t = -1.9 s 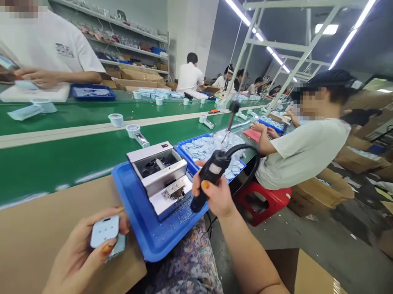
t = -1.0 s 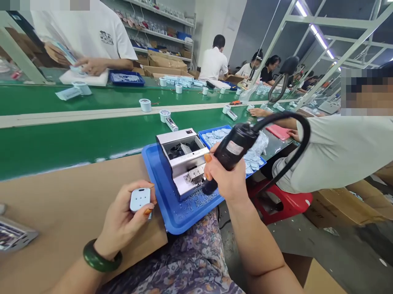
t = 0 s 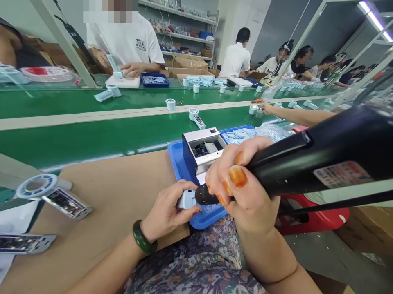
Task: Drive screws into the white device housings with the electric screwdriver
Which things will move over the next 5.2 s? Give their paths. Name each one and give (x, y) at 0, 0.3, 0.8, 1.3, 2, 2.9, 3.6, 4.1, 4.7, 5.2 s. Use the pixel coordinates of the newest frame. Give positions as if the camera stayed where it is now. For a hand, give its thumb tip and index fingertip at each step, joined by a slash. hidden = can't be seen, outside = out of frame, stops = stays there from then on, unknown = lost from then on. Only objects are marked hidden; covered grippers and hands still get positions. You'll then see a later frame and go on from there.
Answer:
black electric screwdriver: (295, 155) (294, 151) (279, 160) (282, 160) (296, 160) (283, 168) (275, 166) (264, 166) (274, 164) (283, 157)
pale blue fan housing: (187, 200) (187, 199) (173, 193) (179, 195) (183, 199) (191, 209) (123, 130) (127, 132) (148, 154) (172, 194)
left hand: (202, 206)/(198, 194) (198, 203)/(196, 189) (183, 194)/(180, 184) (187, 197)/(184, 186) (196, 202)/(191, 190) (207, 224)/(203, 200) (135, 145)/(136, 144) (103, 132)/(106, 120) (150, 159)/(156, 153) (187, 204)/(179, 189)

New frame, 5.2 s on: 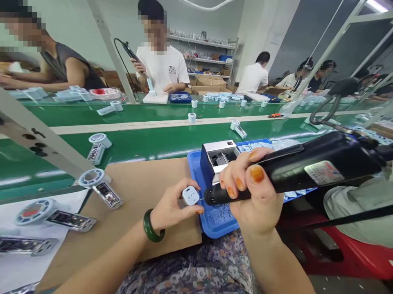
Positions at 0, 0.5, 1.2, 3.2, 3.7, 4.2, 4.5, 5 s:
black electric screwdriver: (295, 167) (263, 176) (261, 177) (266, 174) (270, 160) stops
pale blue fan housing: (190, 196) (195, 199) (196, 198) hidden (187, 130) stops
pale blue fan housing: (97, 149) (97, 149) (97, 149) hidden hidden (174, 146) (178, 201) (178, 200)
pale blue end cap: hidden hidden hidden hidden hidden (262, 204) (183, 198) (191, 194)
left hand: (203, 207)/(196, 192) (206, 203)/(204, 193) (207, 202)/(205, 193) unknown
right hand: (248, 162)/(256, 163) (237, 168)/(257, 168) (238, 173)/(256, 174) (271, 175)/(250, 168) (280, 189)/(280, 185) (265, 206)/(263, 193) (195, 195)/(185, 194) (197, 189)/(195, 190)

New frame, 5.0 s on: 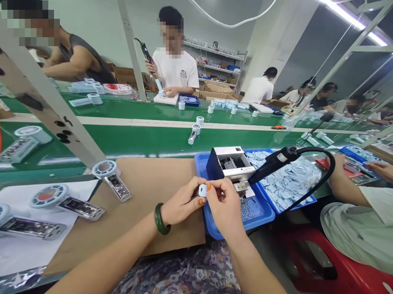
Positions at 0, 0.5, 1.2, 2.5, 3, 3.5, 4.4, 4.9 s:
black electric screwdriver: (273, 164) (273, 164) (275, 164) (306, 174) (320, 168) (310, 168) (317, 177) (289, 174)
pale blue fan housing: (200, 193) (216, 193) (220, 180) (230, 182) (227, 188) (228, 185) (219, 180) (219, 178)
pale blue end cap: (203, 191) (204, 192) (196, 178) (204, 185) (210, 195) (211, 193) (197, 180) (194, 180)
left hand: (206, 198)/(208, 188) (210, 206)/(212, 182) (202, 178)/(200, 171) (214, 188)/(209, 180) (221, 198)/(217, 190) (222, 197)/(218, 189) (201, 183)/(202, 172) (199, 183)/(200, 175)
right hand: (209, 187)/(206, 188) (208, 189)/(211, 194) (266, 170)/(276, 164) (278, 164)/(279, 166) (290, 154)/(295, 164) (269, 159)/(279, 165) (290, 167)/(293, 169) (263, 165)/(267, 168)

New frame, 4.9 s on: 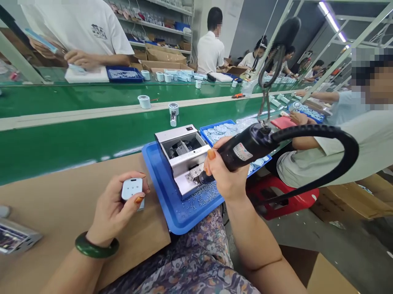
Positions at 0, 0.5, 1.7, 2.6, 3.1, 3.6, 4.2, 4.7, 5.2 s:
black electric screwdriver: (236, 154) hidden hidden (225, 167) (230, 159) (230, 159) (230, 159) (230, 159) (238, 147)
pale blue fan housing: (133, 192) (136, 209) (137, 205) (82, 121) (110, 124) stops
pale blue fan housing: hidden outside outside outside hidden hidden (103, 214) (93, 220) (142, 192)
pale blue end cap: (132, 189) (155, 200) (154, 201) hidden hidden hidden hidden hidden hidden
pale blue end cap: hidden hidden hidden hidden hidden hidden (132, 198) (133, 198) (142, 182)
left hand: (142, 190)/(142, 178) (165, 203)/(164, 189) (169, 205)/(167, 187) (115, 140)/(107, 142) unknown
right hand: (206, 148)/(214, 150) (213, 135)/(227, 142) unknown

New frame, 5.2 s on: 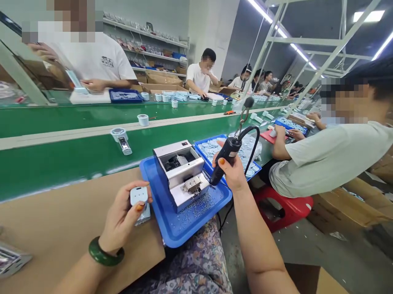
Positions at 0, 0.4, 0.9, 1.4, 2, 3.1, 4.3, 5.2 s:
black electric screwdriver: (225, 159) (230, 183) (223, 182) (222, 160) (234, 163) (165, 131) (228, 162) (234, 162)
pale blue fan housing: (141, 203) (143, 201) (138, 204) (138, 202) (147, 211) (141, 208) (146, 204) (147, 207)
pale blue end cap: (139, 196) (138, 196) (134, 200) (134, 200) (154, 209) (155, 207) (146, 203) (150, 206)
left hand: (140, 200)/(143, 187) (146, 199)/(144, 187) (144, 202)/(141, 190) (145, 202)/(143, 190) (163, 210)/(159, 198) (166, 210)/(162, 196) (157, 206)/(153, 193) (161, 209)/(157, 196)
right hand: (218, 162)/(220, 149) (228, 191)/(209, 176) (219, 183)/(208, 174) (202, 160)/(208, 160) (224, 148)/(230, 156) (106, 164)/(135, 162) (209, 157)/(214, 161) (222, 151)/(226, 159)

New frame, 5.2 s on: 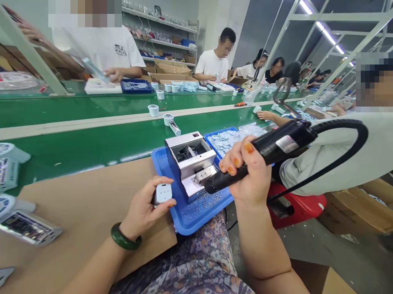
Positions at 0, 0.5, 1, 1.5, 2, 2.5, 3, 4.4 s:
black electric screwdriver: (261, 154) (251, 151) (251, 163) (259, 158) (250, 158) (239, 157) (230, 133) (224, 152)
pale blue fan housing: (163, 194) (168, 198) (176, 199) (177, 197) (158, 197) (157, 205) (159, 204) (145, 128)
pale blue end cap: (163, 193) (171, 197) (182, 196) (182, 197) (160, 195) (161, 203) (162, 204) hidden
left hand: (173, 196)/(169, 184) (181, 203)/(179, 188) (185, 201)/(190, 199) (189, 204)/(190, 197) (167, 200)/(167, 181) (166, 215)/(169, 193) (173, 210)/(174, 193) unknown
right hand: (241, 142)/(244, 151) (225, 135)/(230, 149) (234, 151)/(237, 157) (240, 150)/(242, 154) (226, 150)/(231, 156) (182, 147)/(204, 154) (127, 161)/(149, 164) (240, 166)/(243, 163)

